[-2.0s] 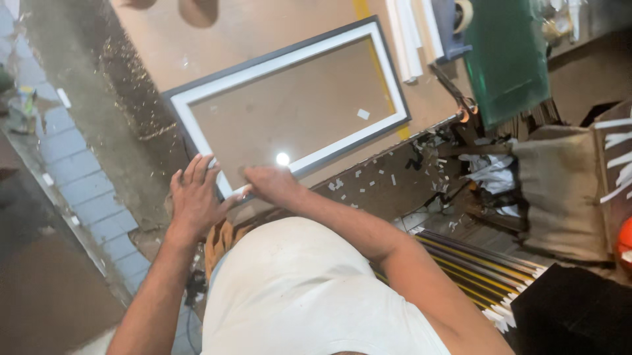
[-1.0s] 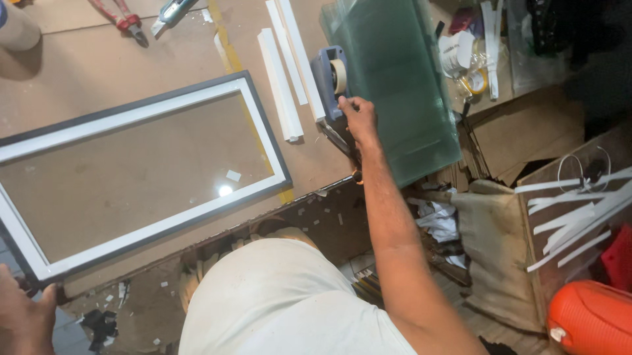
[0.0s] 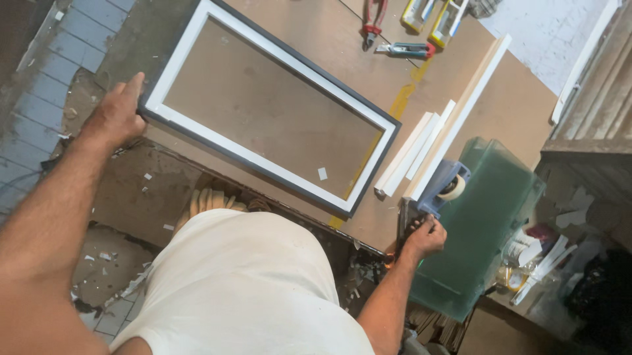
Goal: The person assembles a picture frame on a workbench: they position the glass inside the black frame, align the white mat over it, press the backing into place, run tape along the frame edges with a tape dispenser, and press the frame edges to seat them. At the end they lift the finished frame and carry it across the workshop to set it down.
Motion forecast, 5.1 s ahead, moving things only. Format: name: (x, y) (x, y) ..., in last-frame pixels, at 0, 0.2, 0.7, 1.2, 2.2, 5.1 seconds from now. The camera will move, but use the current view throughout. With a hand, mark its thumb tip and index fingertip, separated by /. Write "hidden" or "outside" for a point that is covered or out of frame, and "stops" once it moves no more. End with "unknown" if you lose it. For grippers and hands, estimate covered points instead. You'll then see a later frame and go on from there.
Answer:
left hand: (149, 116)/(144, 63) (158, 104)/(145, 46) (224, 53)/(212, 16) (229, 56)/(211, 8) (229, 66)/(213, 18) unknown
right hand: (433, 210)/(429, 213) (424, 217)/(426, 224) (360, 145)/(362, 148) (230, 18)/outside (215, 10)/outside outside

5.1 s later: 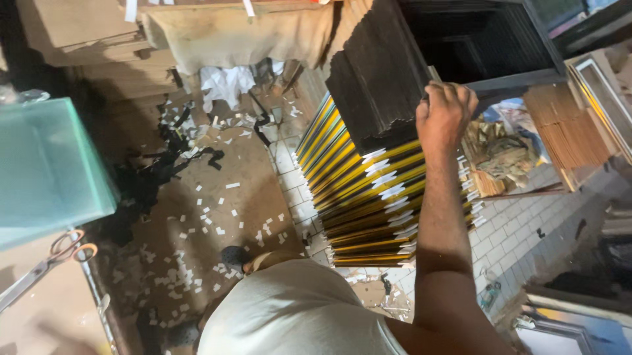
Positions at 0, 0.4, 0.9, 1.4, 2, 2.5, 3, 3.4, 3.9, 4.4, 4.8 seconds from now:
black picture frame: (479, 35) (347, 116) (39, 254) outside outside outside outside stops
clear glass pane: (25, 173) (25, 173) (25, 173) (25, 173) (25, 173) (25, 173) outside outside outside outside outside
right hand: (420, 102)/(424, 89) (306, 188)/(303, 185) (242, 176)/(224, 163) outside (77, 350)/outside outside (40, 167)/(67, 160) (69, 139)/(80, 143) outside outside outside

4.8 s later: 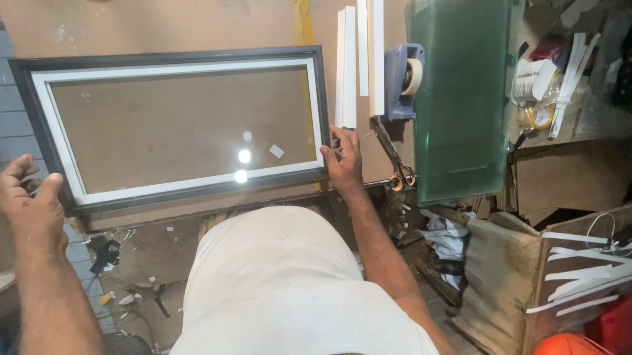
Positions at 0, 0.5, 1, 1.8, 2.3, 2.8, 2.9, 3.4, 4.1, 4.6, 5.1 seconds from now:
clear glass pane: (190, 145) (183, 130) stops
long white mat strip: hidden hidden (376, 30) (376, 30) outside (181, 77) (150, 149) (202, 172) (202, 183) stops
left hand: (59, 169)/(24, 144) (72, 164)/(50, 143) (79, 163)/(38, 134) (82, 190)/(62, 179) (48, 187)/(19, 181) (219, 180)/(195, 148) (213, 171)/(209, 153) (125, 196)/(112, 178) (103, 221)/(74, 198) (93, 219)/(56, 194) (101, 227)/(48, 225)
right hand: (322, 148)/(330, 128) (317, 140)/(323, 120) (315, 140)/(322, 113) (374, 107)/(389, 112) (374, 94)/(384, 105) (259, 173)/(260, 167) (282, 183)/(284, 177) (316, 156)/(323, 151) (318, 180)/(335, 157) (336, 172)/(343, 161) (378, 105)/(389, 116)

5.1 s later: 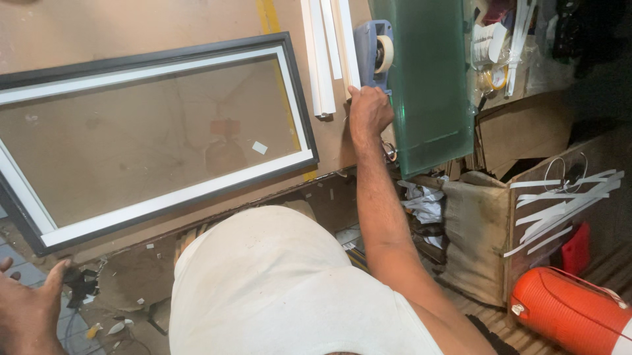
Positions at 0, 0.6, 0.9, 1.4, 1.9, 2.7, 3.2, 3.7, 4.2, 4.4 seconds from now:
long white mat strip: (345, 15) (89, 126) (149, 88) (129, 80) (145, 75) stops
short white mat strip: hidden hidden hidden hidden (318, 46) (327, 48) (259, 105) (287, 100) (288, 103) (288, 97)
left hand: (71, 261)/(6, 271) (163, 159)/(141, 132) (20, 127)/(5, 111) outside outside (72, 151)/(48, 142) (280, 127)/(271, 112) (281, 126)/(276, 105) (285, 137)/(285, 112) (287, 136)/(287, 112)
right hand: (351, 86)/(363, 95) (246, 151)/(252, 147) (280, 48)/(283, 51) (263, 29)/(280, 29) (320, 82)/(336, 84) (332, 91)/(337, 90) (288, 154)/(297, 136) (294, 133)/(299, 125) (298, 136)/(305, 129) (310, 126)/(317, 120)

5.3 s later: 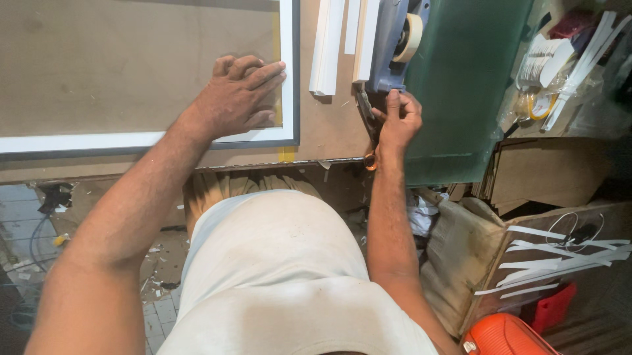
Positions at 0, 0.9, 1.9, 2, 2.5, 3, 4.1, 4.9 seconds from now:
left hand: (272, 117)/(282, 75) (267, 130)/(279, 73) (266, 130)/(280, 72) (265, 131)/(281, 71) (265, 131)/(279, 73) (267, 132)/(283, 74) (279, 109)/(284, 73) (284, 33)/outside
right hand: (397, 83)/(393, 89) (305, 132)/(301, 129) (283, 134)/(297, 118) (289, 136)/(307, 122) (284, 136)/(306, 127) (401, 59)/(394, 71) (393, 100)/(397, 104) (311, 2)/outside

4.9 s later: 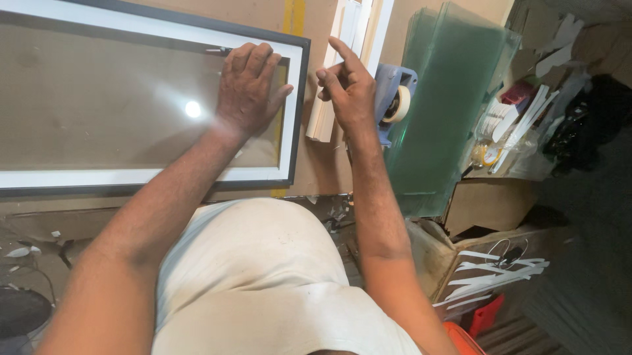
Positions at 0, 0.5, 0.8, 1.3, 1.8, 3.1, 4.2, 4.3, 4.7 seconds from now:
short white mat strip: hidden hidden hidden hidden (351, 47) (315, 130) (104, 149) (83, 140) (10, 122)
left hand: (291, 88)/(278, 53) (294, 89)/(277, 53) (294, 88)/(278, 52) (294, 87)/(279, 49) (296, 86)/(291, 46) (302, 140)/(302, 124) (114, 170)/(94, 148) (94, 163)/(75, 142) (6, 153)/outside
right hand: (320, 70)/(329, 44) (289, 42)/(298, 23) (284, 43)/(295, 22) (303, 63)/(291, 41) (328, 78)/(320, 49) (388, 141)/(396, 139) (378, 138)/(380, 140) (372, 143)/(377, 149) (122, 156)/(151, 118)

